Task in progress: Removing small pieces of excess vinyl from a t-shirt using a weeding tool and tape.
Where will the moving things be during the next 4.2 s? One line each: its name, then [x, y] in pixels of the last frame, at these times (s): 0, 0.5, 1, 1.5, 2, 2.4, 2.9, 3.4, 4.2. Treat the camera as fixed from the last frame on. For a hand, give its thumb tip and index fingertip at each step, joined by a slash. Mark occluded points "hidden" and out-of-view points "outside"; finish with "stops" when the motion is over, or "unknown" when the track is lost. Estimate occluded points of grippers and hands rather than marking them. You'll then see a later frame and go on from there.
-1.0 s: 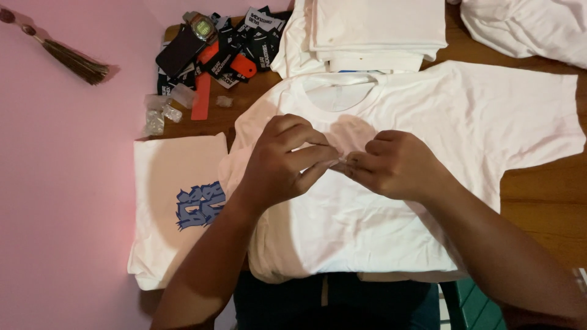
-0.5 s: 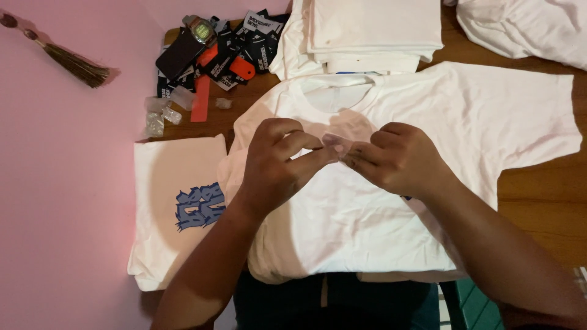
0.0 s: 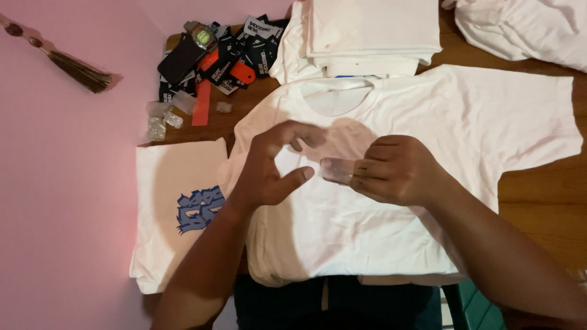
small piece of clear tape: [338, 171] [341, 164] [345, 161] [347, 164] [350, 160] [346, 175] [342, 163] [333, 152] [340, 157]
left hand: [316, 169]/[319, 131] [317, 162]/[326, 157] [322, 162]/[327, 159] [325, 168]/[330, 168] [311, 153]/[308, 152] [327, 170]/[335, 164] [324, 162]/[329, 165] [318, 152]/[318, 149] [332, 164]/[339, 153]
right hand: [340, 170]/[354, 181] [345, 185]/[338, 181] [355, 179]/[340, 164] [361, 185]/[345, 171] [357, 178]/[343, 165] [357, 191]/[339, 184] [355, 185]/[337, 175] [348, 177]/[331, 171] [346, 168]/[346, 171]

